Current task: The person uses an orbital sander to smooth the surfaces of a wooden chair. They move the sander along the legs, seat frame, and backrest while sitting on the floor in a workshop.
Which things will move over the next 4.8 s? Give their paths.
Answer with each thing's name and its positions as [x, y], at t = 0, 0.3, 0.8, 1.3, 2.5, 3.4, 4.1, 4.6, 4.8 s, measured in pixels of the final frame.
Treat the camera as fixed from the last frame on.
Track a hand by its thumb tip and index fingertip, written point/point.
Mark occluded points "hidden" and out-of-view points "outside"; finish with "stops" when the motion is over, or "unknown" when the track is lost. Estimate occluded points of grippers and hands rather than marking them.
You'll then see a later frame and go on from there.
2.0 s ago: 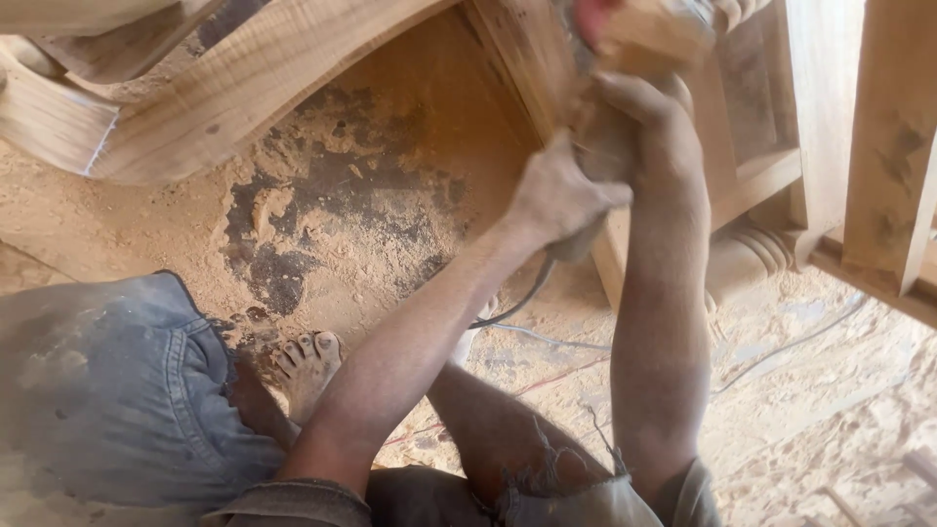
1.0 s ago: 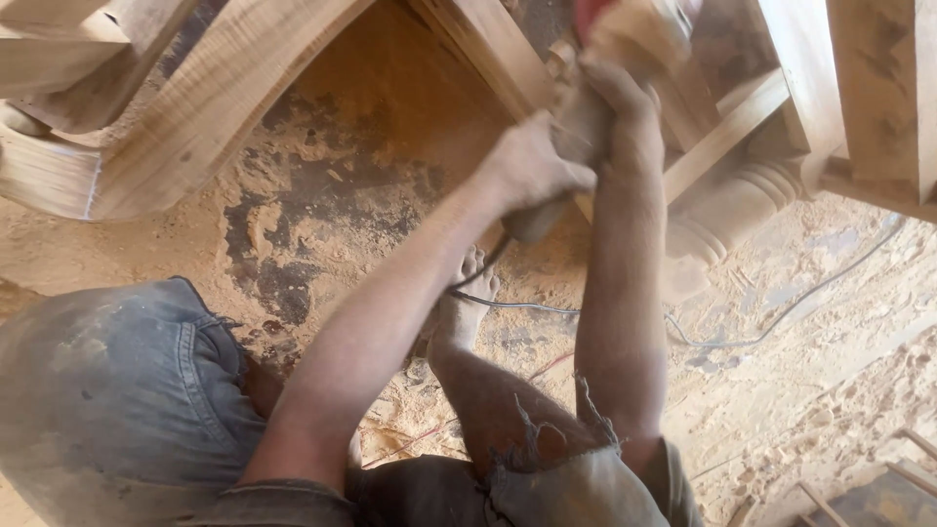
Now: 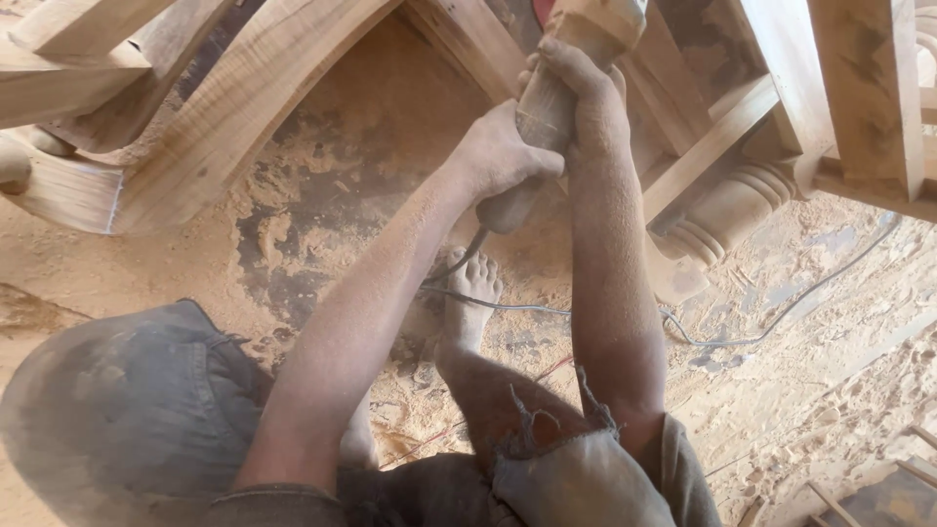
corded sander with red disc: [564, 81] [600, 127] [606, 150] [486, 58] [496, 68] [647, 165] [487, 68] [655, 172] [664, 217]
left hand: [600, 159]/[574, 115] [613, 210]/[589, 156] [620, 229]/[590, 171] [555, 117]/[517, 59] [579, 102]/[526, 40] [651, 249]/[624, 197] [553, 123]/[534, 76] [670, 249]/[645, 196] [665, 292]/[639, 231]
right hand: [546, 17]/[541, 19] [600, 66]/[587, 62] [609, 87]/[597, 83] [435, 11]/outside [445, 39]/[454, 16] [656, 119]/[644, 109] [437, 15]/outside [648, 138]/[643, 128] [670, 181]/[662, 172]

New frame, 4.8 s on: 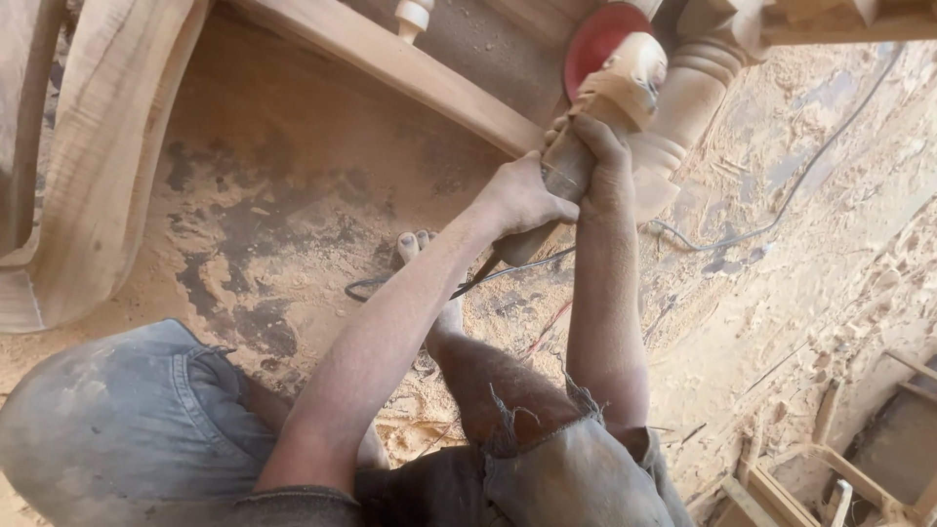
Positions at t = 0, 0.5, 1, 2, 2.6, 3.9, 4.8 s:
corded sander with red disc: [583, 135] [475, 48] [257, 52] [608, 162] [577, 238] [306, 88] [186, 71]
left hand: [602, 216]/[568, 157] [512, 131]/[484, 78] [338, 79]/[304, 23] [614, 243]/[585, 170] [548, 312]/[527, 253] [369, 195]/[334, 135] [263, 151]/[243, 91]
right hand: [573, 94]/[570, 85] outside [168, 35]/outside [609, 126]/[602, 115] [575, 231]/[582, 202] [268, 98]/[282, 64] [121, 34]/[146, 36]

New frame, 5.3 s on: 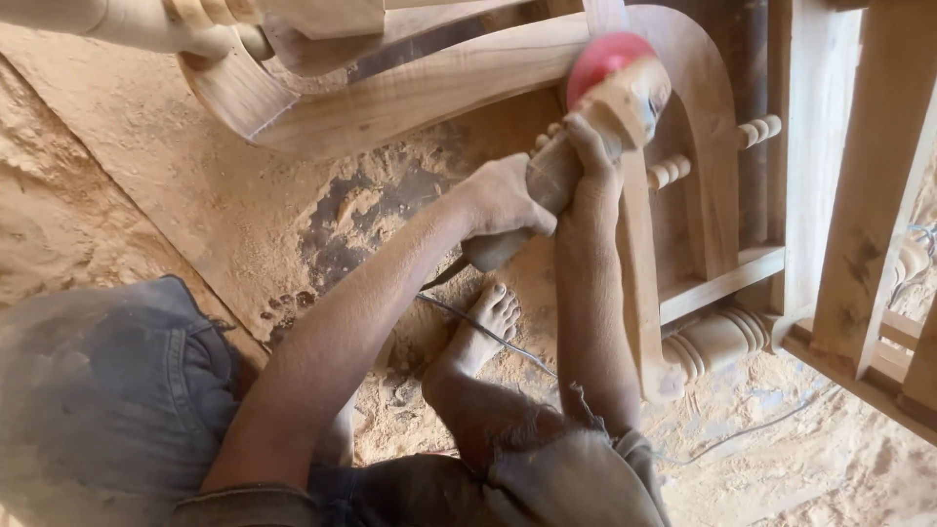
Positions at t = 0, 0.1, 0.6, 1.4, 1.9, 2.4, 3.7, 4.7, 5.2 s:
corded sander with red disc: [574, 149] [582, 166] [572, 156] [551, 170] [582, 288] [570, 218] [578, 312] [594, 336] [615, 355]
left hand: [567, 232]/[553, 193] [570, 245]/[555, 197] [560, 241]/[562, 195] [537, 250]/[544, 205] [559, 357]/[552, 308] [558, 292]/[574, 250] [557, 384]/[560, 329] [583, 406]/[584, 357] [624, 428]/[627, 374]
right hand: [572, 108]/[566, 107] [585, 124]/[577, 122] [569, 122]/[571, 114] [549, 136]/[550, 131] [580, 272]/[579, 262] [564, 187]/[563, 179] [569, 300]/[574, 285] [589, 319]/[583, 308] [606, 328]/[604, 312]

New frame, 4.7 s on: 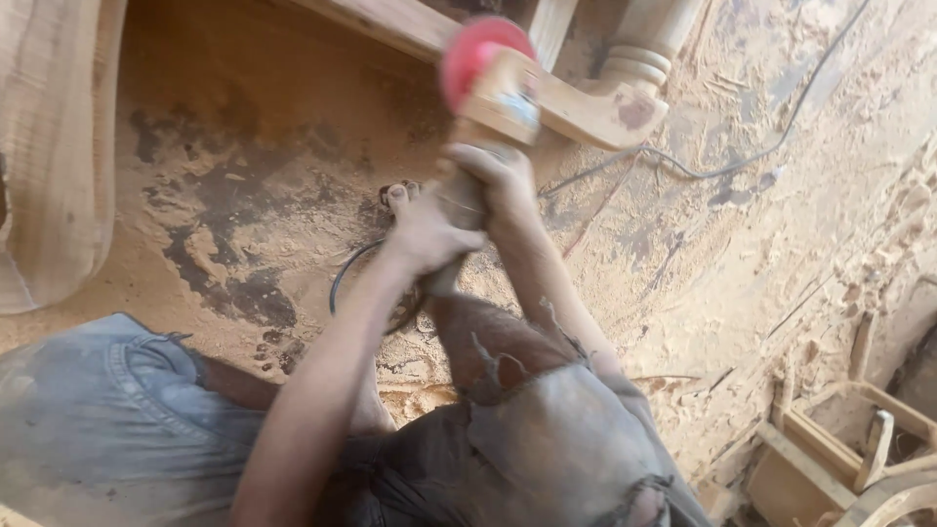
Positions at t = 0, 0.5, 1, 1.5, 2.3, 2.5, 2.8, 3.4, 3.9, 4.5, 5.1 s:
corded sander with red disc: [473, 154] [494, 157] [587, 203] [501, 175] [660, 260] [665, 233] [637, 184] [641, 168] [660, 186] [657, 179] [662, 187]
left hand: [506, 233]/[487, 181] [549, 222]/[528, 161] [610, 272]/[591, 222] [547, 242]/[521, 189] [660, 331]/[631, 276] [672, 307]/[631, 247] [670, 252]/[622, 217] [664, 248]/[626, 210] [663, 260]/[627, 217] [669, 258]/[626, 211] [666, 267]/[627, 225]
right hand: [452, 144]/[451, 135] [464, 140]/[455, 124] [569, 172]/[562, 164] [468, 153]/[463, 140] [671, 219]/[650, 206] [679, 208]/[646, 194] [629, 207]/[615, 185] [634, 178]/[627, 166] [650, 180]/[643, 161] [651, 175]/[640, 165] [652, 193]/[641, 177]

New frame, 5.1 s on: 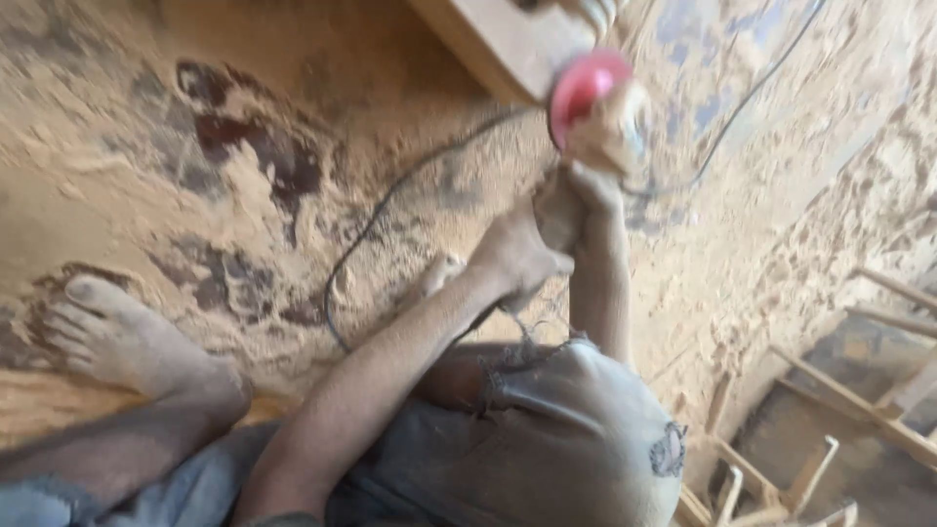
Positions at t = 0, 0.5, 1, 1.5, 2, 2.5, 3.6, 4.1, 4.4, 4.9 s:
corded sander with red disc: [580, 173] [570, 160] [549, 151] [543, 124] [597, 172] [533, 125] [571, 136] [584, 180] [542, 148] [568, 85]
left hand: [570, 271]/[534, 218] [571, 257]/[536, 192] [560, 258]/[521, 207] [550, 227]/[523, 178] [591, 260]/[567, 217] [561, 216]/[513, 170] [577, 239]/[534, 187] [569, 267]/[542, 211] [533, 242]/[509, 190] [556, 196]/[530, 123]
right hand: [568, 173]/[558, 158] [571, 164]/[563, 146] [537, 166]/[530, 142] [528, 127]/[522, 107] [590, 162]/[585, 146] [514, 140]/[506, 114] [555, 132]/[553, 116] [586, 152]/[570, 151] [540, 115]/[524, 126] [567, 34]/[543, 75]

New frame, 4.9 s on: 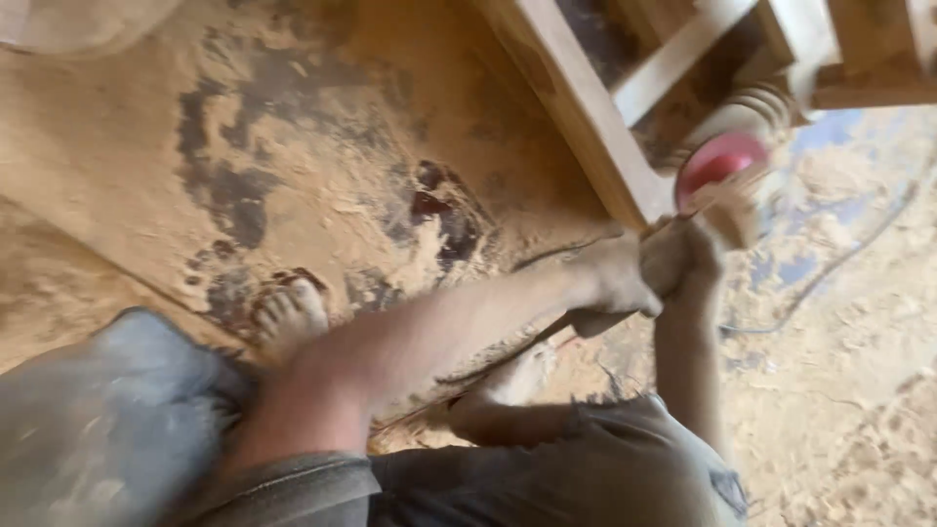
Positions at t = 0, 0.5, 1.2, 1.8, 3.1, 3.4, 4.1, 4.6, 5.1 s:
corded sander with red disc: [685, 234] [473, 14] outside [420, 20] [549, 183] [509, 195] [374, 26] [445, 93] [536, 205]
left hand: [662, 312]/[645, 253] [471, 126]/[455, 70] [395, 58]/[394, 28] [424, 113]/[424, 76] [513, 257]/[505, 212] [485, 280]/[494, 226] [392, 108]/[389, 76] [438, 181]/[442, 147] [503, 286]/[504, 236]
right hand: [693, 202]/[668, 224] outside outside outside [544, 152]/[544, 153] [493, 176]/[495, 171] outside [417, 56]/[433, 60] [528, 185]/[530, 180]

